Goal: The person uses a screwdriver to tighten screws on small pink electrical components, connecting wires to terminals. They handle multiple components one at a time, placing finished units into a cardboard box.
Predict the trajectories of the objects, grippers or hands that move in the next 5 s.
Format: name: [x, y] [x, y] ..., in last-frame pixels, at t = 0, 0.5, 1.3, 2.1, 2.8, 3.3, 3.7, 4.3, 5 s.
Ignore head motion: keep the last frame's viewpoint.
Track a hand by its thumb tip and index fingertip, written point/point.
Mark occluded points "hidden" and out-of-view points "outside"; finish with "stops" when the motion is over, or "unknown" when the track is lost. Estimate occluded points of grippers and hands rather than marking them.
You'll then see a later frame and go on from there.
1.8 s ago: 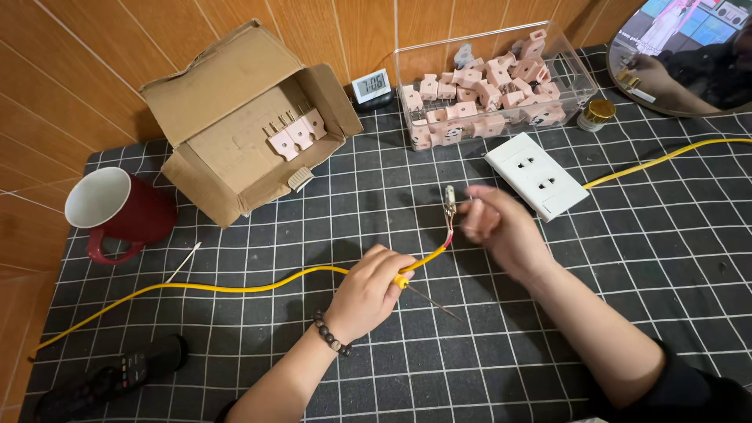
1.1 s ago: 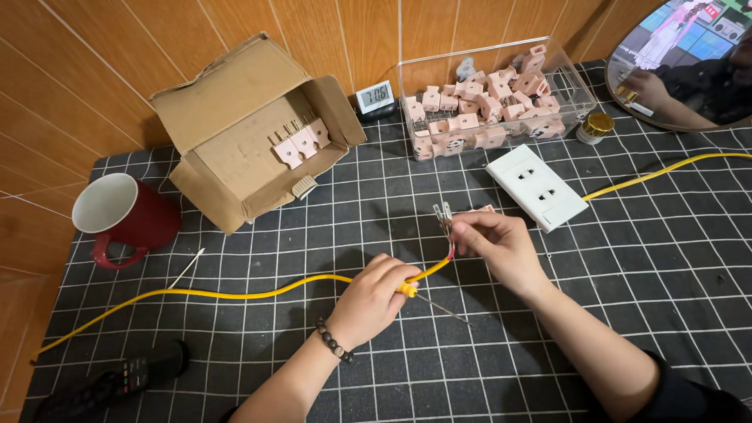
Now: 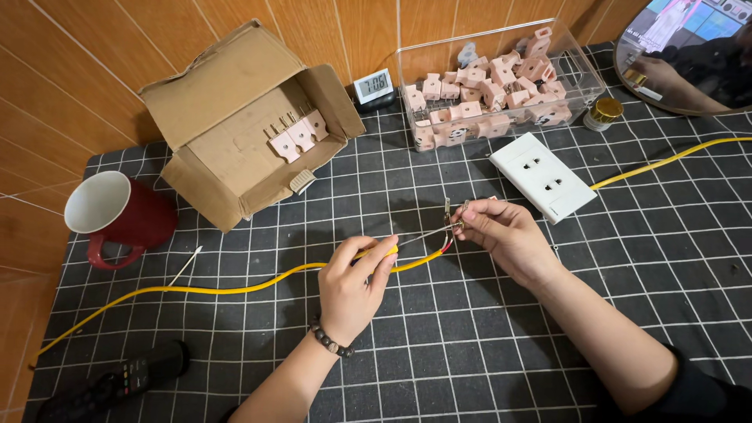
yellow-handled screwdriver: [391, 249] [393, 252] [411, 275] [421, 292] [399, 257] [395, 246] stops
metal plug prong: [448, 213] [451, 213] [448, 212] [420, 224] stops
left hand: [390, 255]/[397, 240] [381, 250]/[390, 241] [411, 276]/[407, 264] [408, 283]/[417, 271] [399, 265]/[397, 239] [386, 253]/[395, 242] [386, 252]/[395, 242] [379, 247]/[394, 238] [391, 256]/[398, 230]

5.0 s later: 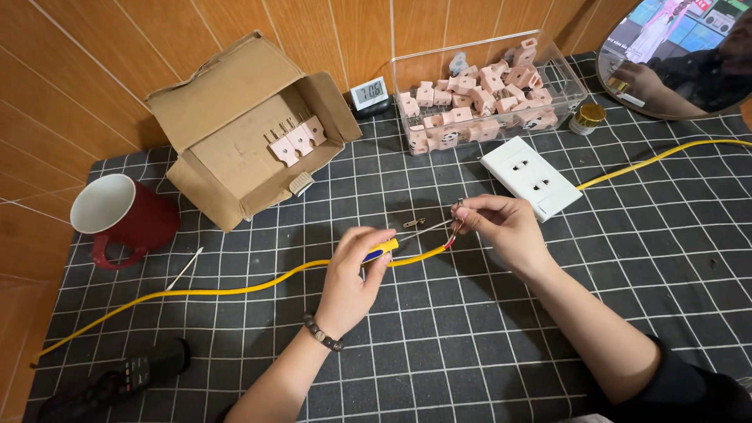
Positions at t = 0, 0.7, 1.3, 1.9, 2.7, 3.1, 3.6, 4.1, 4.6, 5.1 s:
yellow-handled screwdriver: [391, 244] [404, 270] [370, 242] [410, 302] [401, 299] [393, 301] [400, 302] [402, 295] [391, 240] [396, 258]
yellow cable with stripped end: [243, 290] [241, 291] [219, 266] [212, 262] stops
metal plug prong: [457, 211] [462, 206] [470, 203] [425, 281] [420, 266] [418, 265] [423, 271] [421, 271] [441, 223] [449, 217]
pink plug casing half: [465, 210] [465, 210] [465, 210] [465, 210] [447, 217] [431, 261] [429, 274] [430, 275] [451, 229] [460, 221]
left hand: [386, 252]/[393, 227] [404, 274]/[396, 259] [364, 243]/[362, 229] [404, 277]/[424, 267] [403, 274]/[415, 265] [403, 270]/[412, 265] [409, 275]/[417, 270] [407, 275]/[416, 265] [388, 249]/[380, 229] [392, 265]/[394, 253]
right hand: [455, 213]/[452, 208] [462, 202]/[454, 202] [470, 198]/[463, 200] [421, 280]/[417, 273] [446, 227]/[444, 205] [424, 270]/[410, 272] [417, 284]/[421, 295] [414, 281]/[417, 295] [441, 235]/[438, 229] [450, 229]/[447, 219]

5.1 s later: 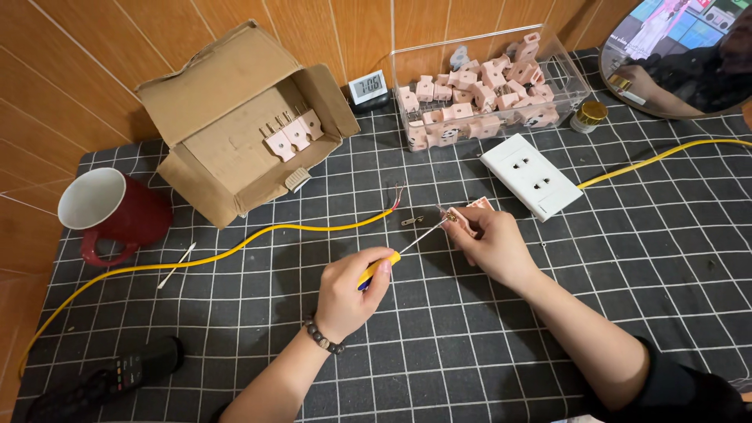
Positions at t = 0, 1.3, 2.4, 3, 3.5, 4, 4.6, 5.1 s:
yellow-handled screwdriver: [395, 257] [387, 255] [394, 249] [396, 251] [395, 253] [383, 236] [370, 252] [389, 263]
metal plug prong: [411, 221] [411, 221] [411, 221] [411, 221] [411, 221] [411, 221] [412, 223] [407, 246]
metal plug prong: [448, 215] [439, 219] [446, 216] [444, 218] [444, 221] [453, 199] [443, 205] [440, 216]
pink plug casing half: [459, 220] [456, 228] [461, 225] [460, 225] [458, 229] [457, 214] [450, 222] [447, 234]
left hand: [390, 264]/[393, 252] [369, 248]/[380, 252] [391, 255]/[390, 235] [389, 256]/[397, 242] [389, 254]/[393, 240] [369, 240]/[379, 227] [381, 246]/[383, 230] [401, 264]/[403, 230]
right hand: [449, 227]/[446, 218] [449, 237]/[445, 223] [453, 230]/[453, 223] [452, 232]/[450, 223] [450, 235]/[447, 228] [452, 203]/[433, 213] [447, 209]/[437, 230] [446, 222]/[433, 243]

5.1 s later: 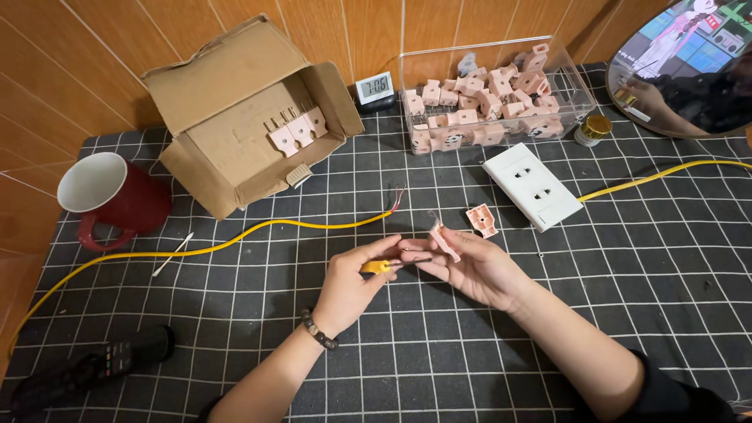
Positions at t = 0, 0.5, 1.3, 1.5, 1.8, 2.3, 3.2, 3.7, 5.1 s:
yellow-handled screwdriver: [383, 267] [378, 277] [395, 295] [384, 305] [374, 305] [370, 247] [384, 253] stops
metal plug prong: [402, 250] [399, 255] [410, 264] [408, 264] [409, 266] [422, 236] [439, 212] stops
metal plug prong: [437, 222] [424, 231] [408, 257] [407, 258] [408, 259] [429, 230] [449, 208] stops
pink plug casing half: [443, 241] [431, 250] [422, 271] [419, 272] [420, 272] [436, 246] [451, 224] stops
left hand: [395, 268]/[399, 234] [387, 260]/[396, 251] [398, 274]/[408, 268] [397, 271]/[408, 267] [396, 271]/[409, 265] [387, 257]/[380, 239] [382, 260]/[382, 247] [382, 260]/[382, 250] [382, 257]/[388, 245]
right hand: [443, 229]/[428, 249] [423, 246]/[418, 261] [414, 266]/[421, 290] [412, 277]/[421, 293] [409, 278]/[418, 293] [426, 246]/[421, 254] [446, 224]/[441, 241] [446, 227]/[438, 232] [450, 230]/[447, 232]

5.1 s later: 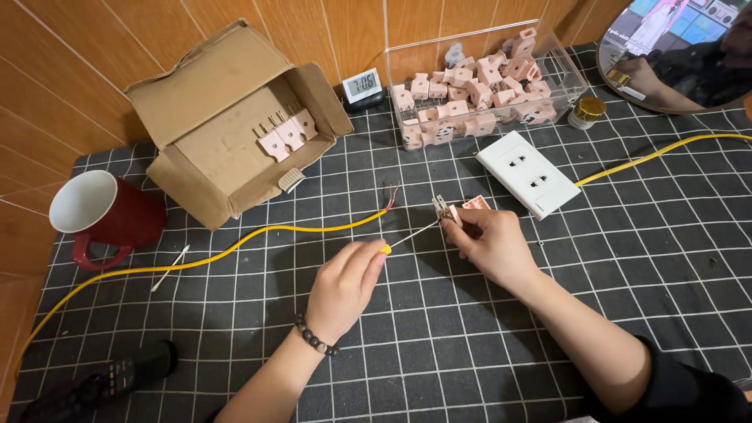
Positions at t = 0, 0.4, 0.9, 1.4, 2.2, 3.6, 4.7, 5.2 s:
metal plug prong: [438, 208] [434, 209] [436, 205] [436, 211] [408, 251] [418, 229] hidden hidden
metal plug prong: [443, 204] [440, 205] [442, 202] [441, 208] [415, 243] [429, 226] hidden hidden
pink plug casing half: [452, 216] [450, 215] [453, 214] [451, 218] [424, 254] [426, 245] [420, 257] [423, 248]
pink plug casing half: [476, 204] [476, 204] [476, 204] [476, 204] [400, 253] [395, 257] [415, 257] [421, 246]
left hand: [382, 256]/[387, 243] [383, 254]/[386, 240] [380, 252]/[384, 244] [382, 255]/[397, 247] [403, 266]/[405, 251] [393, 276]/[395, 235] [411, 275]/[418, 251] [414, 281]/[424, 246]
right hand: [449, 224]/[447, 226] [449, 225]/[446, 226] [448, 222]/[445, 216] [449, 225]/[451, 235] [418, 253]/[417, 265] [422, 243]/[410, 244] [424, 243]/[395, 240] [412, 258]/[403, 244]

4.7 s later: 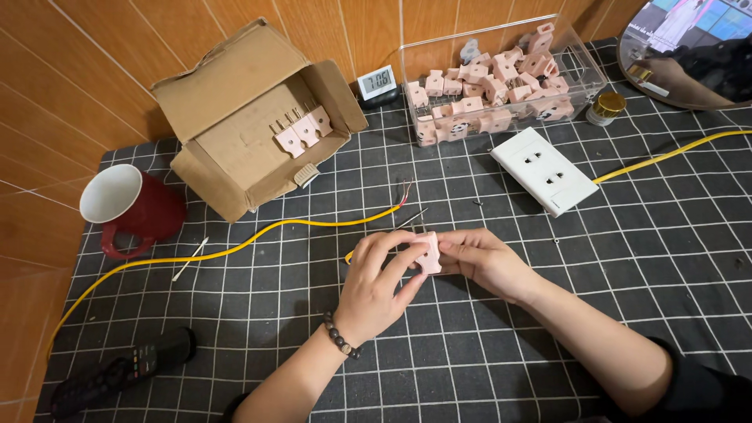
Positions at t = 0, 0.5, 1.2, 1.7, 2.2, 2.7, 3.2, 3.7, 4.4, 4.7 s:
pink plug casing half: [431, 253] [434, 244] [429, 270] [517, 241] [428, 276] [458, 222] [445, 233] [441, 233] [423, 257] [423, 257]
pink plug casing half: [427, 253] [432, 241] [428, 268] [515, 238] [427, 273] [458, 219] [445, 230] [440, 230] [422, 254] [422, 254]
left hand: [422, 271]/[430, 247] [425, 276]/[435, 242] [401, 260]/[393, 236] [400, 259]/[393, 235] [400, 260]/[394, 235] [413, 274]/[431, 258] [410, 269]/[415, 262] [414, 269]/[419, 267] [418, 263]/[419, 258] [422, 268]/[404, 234]
right hand: [436, 238]/[407, 236] [423, 254]/[414, 240] [432, 282]/[426, 250] [514, 254]/[530, 254] [431, 285]/[430, 264] [457, 223]/[446, 219] [437, 234]/[433, 231] [433, 248]/[431, 232] [417, 280]/[411, 257] [417, 277]/[412, 251]

